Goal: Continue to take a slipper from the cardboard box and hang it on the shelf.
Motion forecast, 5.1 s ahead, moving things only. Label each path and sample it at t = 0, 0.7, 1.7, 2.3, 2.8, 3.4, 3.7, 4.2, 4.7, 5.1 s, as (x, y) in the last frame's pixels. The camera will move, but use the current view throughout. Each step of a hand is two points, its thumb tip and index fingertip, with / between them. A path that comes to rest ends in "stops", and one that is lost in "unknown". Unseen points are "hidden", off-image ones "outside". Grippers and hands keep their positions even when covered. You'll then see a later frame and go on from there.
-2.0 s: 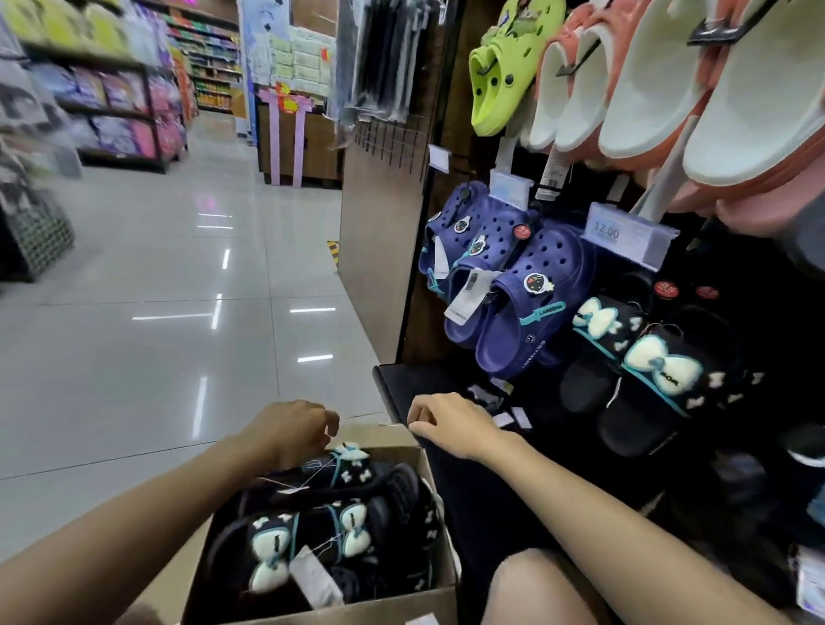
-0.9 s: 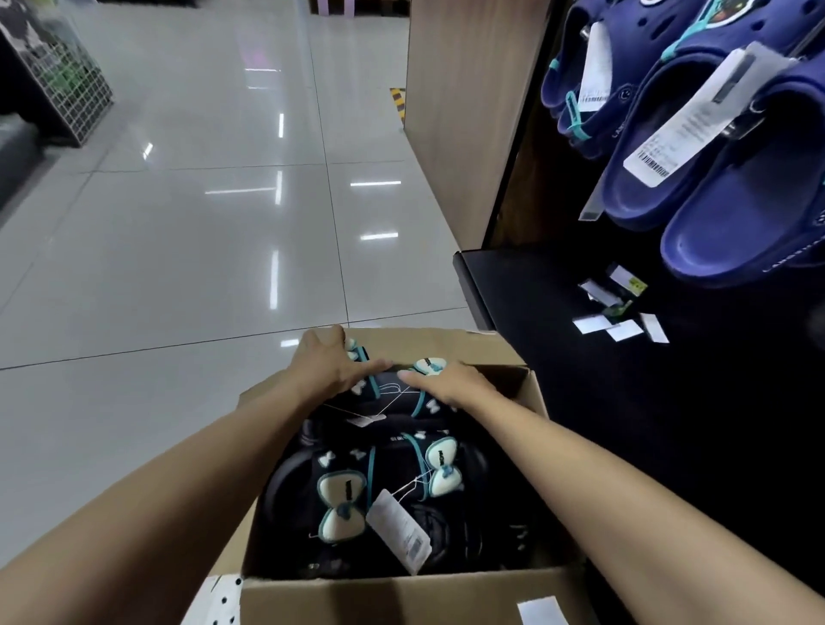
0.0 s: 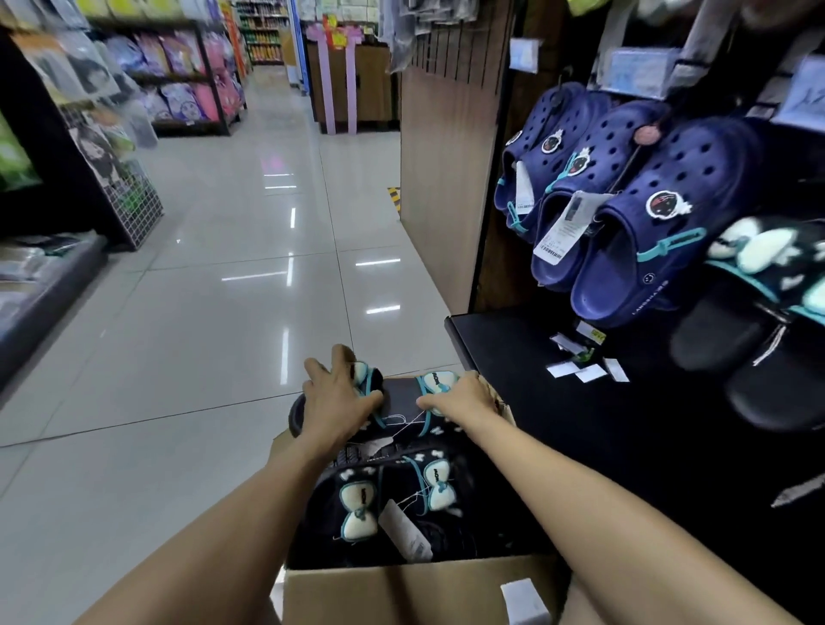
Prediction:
tied pair of black slippers with bows: (393, 399) (435, 392) (432, 372) (433, 374) (386, 417) (391, 498) (389, 508) (386, 510) (391, 506) (396, 491)
left hand: (378, 394)/(350, 365) (407, 382)/(381, 364) (393, 342)/(386, 343) (349, 364)/(342, 364) (332, 413)/(317, 426) (355, 496)/(334, 506) (367, 525)/(332, 523) (389, 532)/(383, 547) (399, 518)/(411, 533) (394, 498)/(398, 503)
right hand: (409, 404)/(456, 386) (463, 382)/(501, 347) (461, 360)/(510, 344) (469, 368)/(515, 354) (420, 401)/(453, 408) (424, 469)/(439, 488) (429, 496)/(435, 513) (422, 529)/(419, 533) (427, 544)/(428, 541) (461, 511)/(452, 526)

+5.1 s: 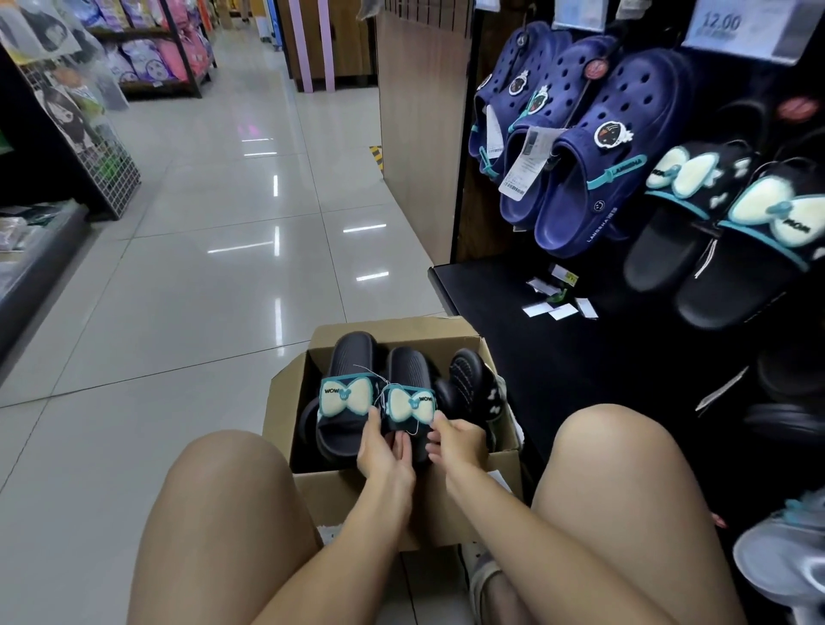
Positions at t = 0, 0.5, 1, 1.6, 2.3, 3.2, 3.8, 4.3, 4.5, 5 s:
tied pair of black slippers with bows: (380, 399) (401, 298) (463, 325) (541, 348) (545, 371) (543, 363) (451, 325) (369, 305) (348, 301) (346, 301)
black plastic hanger with red label: hidden hidden hidden (685, 536) (685, 536) (688, 513) (588, 396) (411, 255) (369, 247) (382, 285)
left hand: (379, 408)/(384, 415) (389, 307)/(391, 313) (450, 317)/(447, 322) (523, 321)/(527, 325) (533, 342)/(538, 344) (535, 333)/(534, 336) (444, 291)/(446, 292) (352, 271)/(353, 269) (328, 269)/(329, 267) (314, 273)/(314, 275)
right hand: (437, 415)/(429, 426) (440, 298)/(438, 314) (548, 343)/(537, 359) (622, 497)/(618, 499) (667, 566)/(700, 551) (686, 521)/(690, 529) (582, 411)/(592, 411) (419, 283)/(438, 258) (383, 270)/(404, 237) (393, 305)/(401, 284)

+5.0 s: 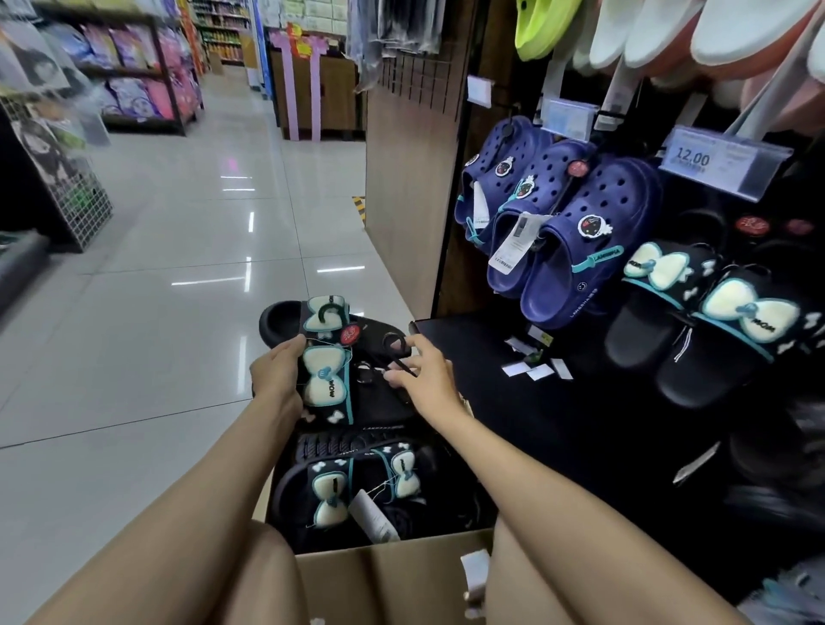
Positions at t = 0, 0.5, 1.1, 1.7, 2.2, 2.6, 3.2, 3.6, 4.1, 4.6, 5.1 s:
tied pair of black slippers with bows: (338, 367) (365, 365) (355, 398) (360, 428) (384, 432) (387, 431) (392, 426) (390, 425) (392, 433) (385, 440) (397, 443)
black plastic hanger with red label: (380, 358) (394, 360) (373, 386) (376, 416) (380, 415) (375, 405) (384, 403) (387, 416) (389, 414) (378, 402) (395, 405)
left hand: (308, 338)/(306, 339) (361, 343)/(361, 337) (372, 342)/(350, 368) (393, 377)/(355, 389) (397, 376)/(363, 375) (384, 362)/(362, 359) (390, 370)/(370, 365) (400, 393)/(377, 384) (391, 370)/(374, 375) (377, 352)/(361, 368) (400, 358)/(382, 376)
right hand: (388, 375)/(396, 353) (397, 373)/(408, 358) (401, 353)/(397, 348) (394, 388)/(391, 381) (406, 392)/(412, 395) (411, 395)/(414, 398) (423, 367)/(425, 377) (427, 350)/(427, 359) (418, 362)/(418, 371) (404, 389)/(406, 395) (399, 403)/(403, 385)

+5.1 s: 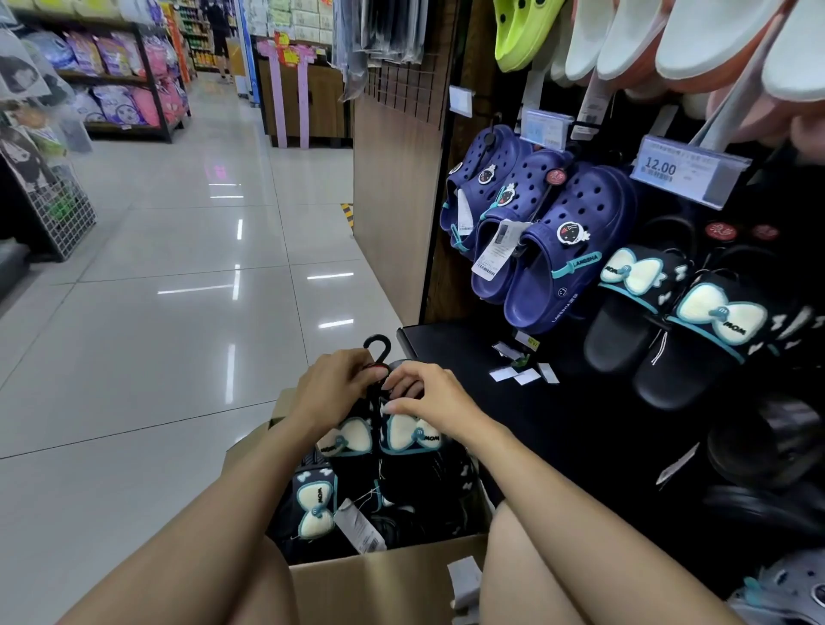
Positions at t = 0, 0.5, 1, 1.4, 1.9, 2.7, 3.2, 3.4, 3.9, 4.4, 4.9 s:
tied pair of black slippers with bows: (380, 451) (395, 460) (424, 452) (471, 441) (558, 404) (651, 349) (658, 332) (657, 333) (671, 329) (663, 322) (676, 319)
black plastic hanger with red label: (376, 412) (396, 413) (430, 408) (487, 393) (585, 349) (695, 290) (693, 268) (689, 268) (698, 273) (691, 269) (691, 269)
left hand: (383, 365)/(365, 383) (407, 375)/(393, 377) (418, 361)/(418, 367) (472, 351)/(477, 353) (559, 311)/(576, 304) (648, 283)/(675, 257) (648, 267)/(668, 239) (646, 266)/(664, 236) (641, 308)/(656, 254) (605, 310)/(629, 258) (449, 352)/(457, 325)
right hand: (382, 411)/(386, 392) (390, 402)/(398, 400) (431, 390)/(429, 388) (483, 381)/(484, 378) (584, 331)/(583, 328) (702, 275)/(701, 269) (700, 248)/(697, 243) (695, 244)/(694, 238) (709, 256)/(714, 250) (690, 274)/(712, 256) (518, 343)/(515, 334)

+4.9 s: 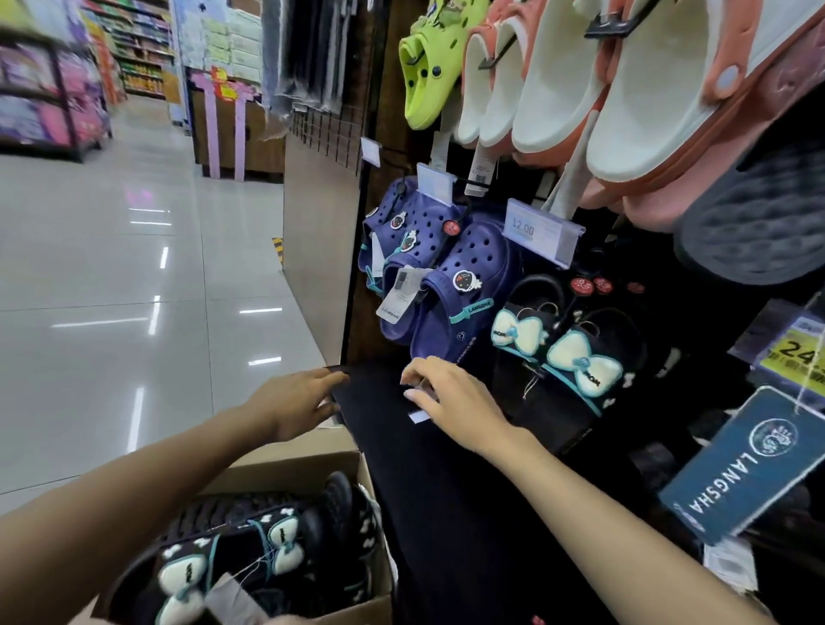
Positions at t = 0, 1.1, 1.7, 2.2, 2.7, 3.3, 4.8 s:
black slipper with white bow: (343, 515) (346, 523) (331, 524) (296, 453) (235, 417) (214, 408) (86, 440)
black slipper with white bow: (365, 539) (365, 539) (365, 539) (340, 500) (312, 437) (302, 416) (169, 541)
left hand: (340, 399)/(352, 370) (374, 504)/(332, 470) (307, 513)/(317, 487) (262, 451)/(275, 416) (194, 418)/(203, 375) (173, 396)/(182, 369) (97, 364)/(79, 358)
right hand: (406, 390)/(404, 381) (370, 509)/(372, 508) (371, 521)/(370, 524) (358, 497)/(369, 493) (312, 418)/(359, 415) (303, 408)/(346, 396) (191, 526)/(182, 460)

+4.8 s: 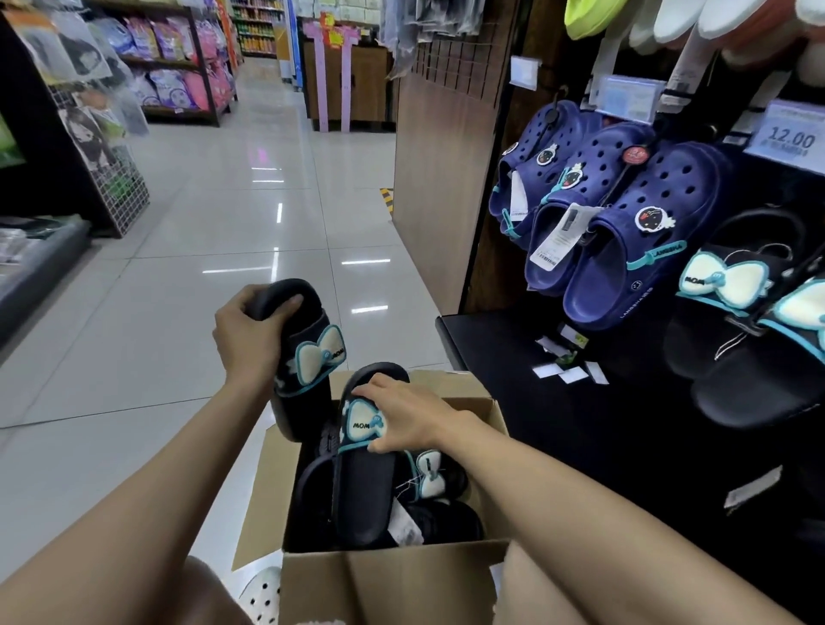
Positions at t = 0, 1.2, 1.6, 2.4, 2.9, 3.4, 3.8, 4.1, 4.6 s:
black slipper with white bow: (300, 361) (284, 351) (300, 347) (401, 359) (441, 410) (419, 443) (420, 448) (409, 455) (412, 451)
black slipper with white bow: (366, 454) (345, 471) (342, 441) (352, 445) (352, 445) (349, 445) (347, 451) stops
left hand: (302, 296)/(289, 290) (291, 297)/(281, 289) (306, 289)/(295, 280) (404, 293)/(396, 285) (402, 334)/(400, 340) (371, 392)/(365, 387) (373, 391)/(365, 399) (384, 397)/(378, 398) (394, 380)/(392, 397)
right hand: (371, 444)/(356, 387) (344, 437)/(335, 406) (359, 438)/(352, 418) (414, 381)/(420, 303) (441, 411)/(439, 356) (416, 415)/(419, 381) (408, 410)/(407, 386) (407, 413)/(407, 393) (405, 416)/(406, 391)

